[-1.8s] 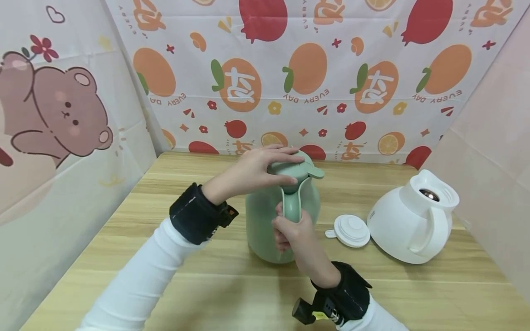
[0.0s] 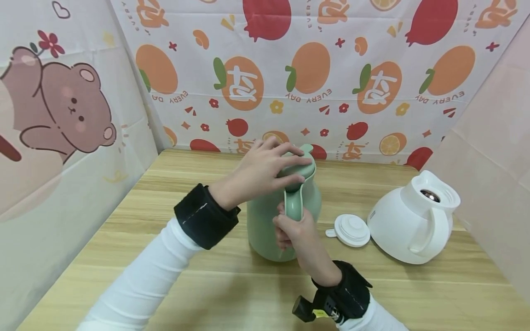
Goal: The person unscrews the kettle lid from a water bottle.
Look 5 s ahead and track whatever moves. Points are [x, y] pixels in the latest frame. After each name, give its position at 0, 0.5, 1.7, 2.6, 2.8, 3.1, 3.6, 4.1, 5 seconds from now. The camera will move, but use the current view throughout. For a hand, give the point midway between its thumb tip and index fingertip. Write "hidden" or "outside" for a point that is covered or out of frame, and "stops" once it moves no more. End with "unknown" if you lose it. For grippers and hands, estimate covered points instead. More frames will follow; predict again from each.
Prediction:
left hand: [293, 172] [298, 169] [293, 167] [277, 164] [281, 169] [290, 168] [284, 166] [286, 169] [273, 167]

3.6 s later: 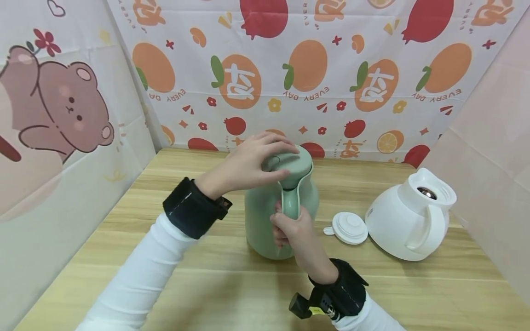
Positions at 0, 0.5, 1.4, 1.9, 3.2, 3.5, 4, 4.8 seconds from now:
green kettle lid with white stopper: [289, 163] [290, 163] [288, 161] [290, 162] [290, 154] [262, 136] [220, 149] [204, 188]
left hand: [280, 164] [282, 166] [270, 164] [279, 166] [297, 146] [258, 114] [196, 122] [174, 175]

